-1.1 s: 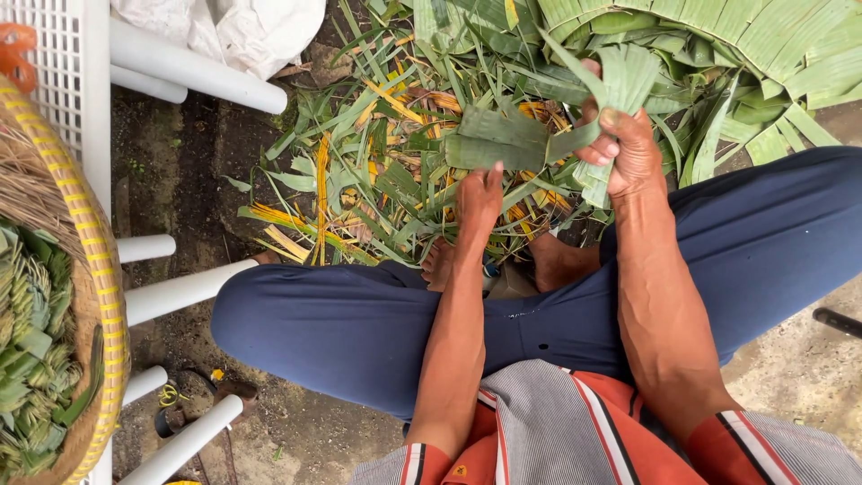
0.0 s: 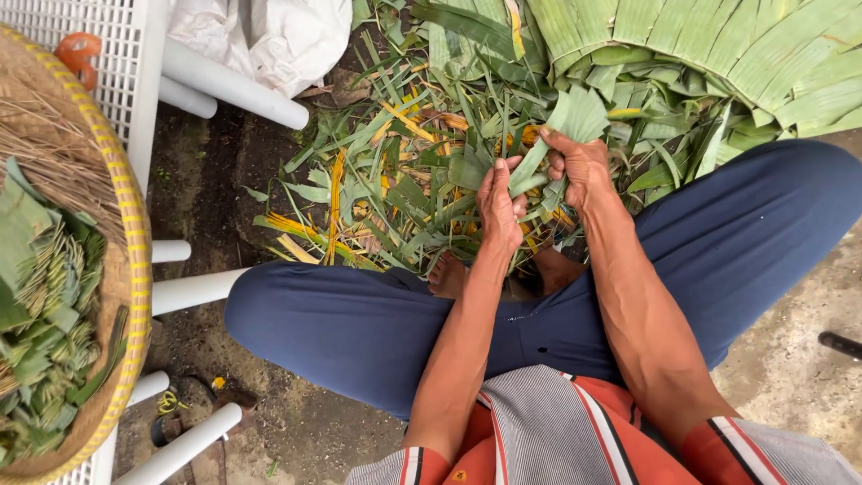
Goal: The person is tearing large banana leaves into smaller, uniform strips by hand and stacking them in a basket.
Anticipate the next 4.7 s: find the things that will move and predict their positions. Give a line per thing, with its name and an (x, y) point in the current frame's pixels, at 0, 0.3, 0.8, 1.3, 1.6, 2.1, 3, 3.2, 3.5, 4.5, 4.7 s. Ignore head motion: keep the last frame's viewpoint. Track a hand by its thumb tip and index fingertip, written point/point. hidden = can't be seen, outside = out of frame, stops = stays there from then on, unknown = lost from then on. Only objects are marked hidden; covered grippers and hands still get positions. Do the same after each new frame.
bunch of banana leaf strips: (576, 121) (631, 79) (584, 106) (574, 129) (583, 123) (567, 133) (577, 141) (584, 138) (580, 133) (615, 118) (604, 122)
wide banana leaf piece: (471, 164) (468, 165) (470, 170) (463, 168) (462, 165) (487, 166) (494, 141) (474, 144) (463, 136) (473, 130) (477, 135)
left hand: (497, 162)/(514, 158) (495, 172)/(513, 169) (508, 170)/(520, 171) (491, 178)/(502, 171) (525, 171)/(534, 167) (561, 213)/(559, 199) (491, 162)/(490, 163) (481, 157)/(475, 160) (474, 148)/(471, 146) (493, 159)/(469, 138) (482, 166)/(458, 147)
right hand: (541, 131)/(553, 142) (590, 93)/(596, 88) (549, 119)/(555, 116) (521, 156)/(528, 159) (549, 137)/(557, 154) (541, 180)/(565, 189) (545, 166)/(551, 164) (547, 170)/(554, 168) (543, 171)/(553, 164) (571, 128)/(577, 139) (557, 127)/(561, 134)

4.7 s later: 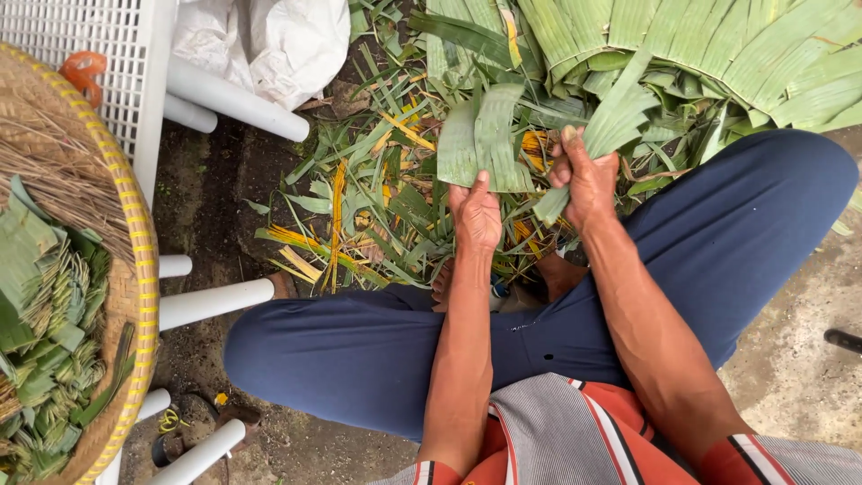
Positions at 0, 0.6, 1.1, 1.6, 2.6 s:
bunch of banana leaf strips: (612, 125) (565, 135) (495, 159) (471, 188) (364, 34)
wide banana leaf piece: (482, 140) (442, 170) (403, 150) (392, 139) (392, 139)
left hand: (488, 171)/(464, 152) (455, 186)/(439, 185) (443, 169)/(454, 182) (471, 158)/(475, 167) (381, 19)/(396, 37)
right hand: (564, 131)/(568, 138) (533, 129)/(528, 143) (511, 152)/(486, 176) (484, 208)/(483, 214) (612, 186)/(632, 177)

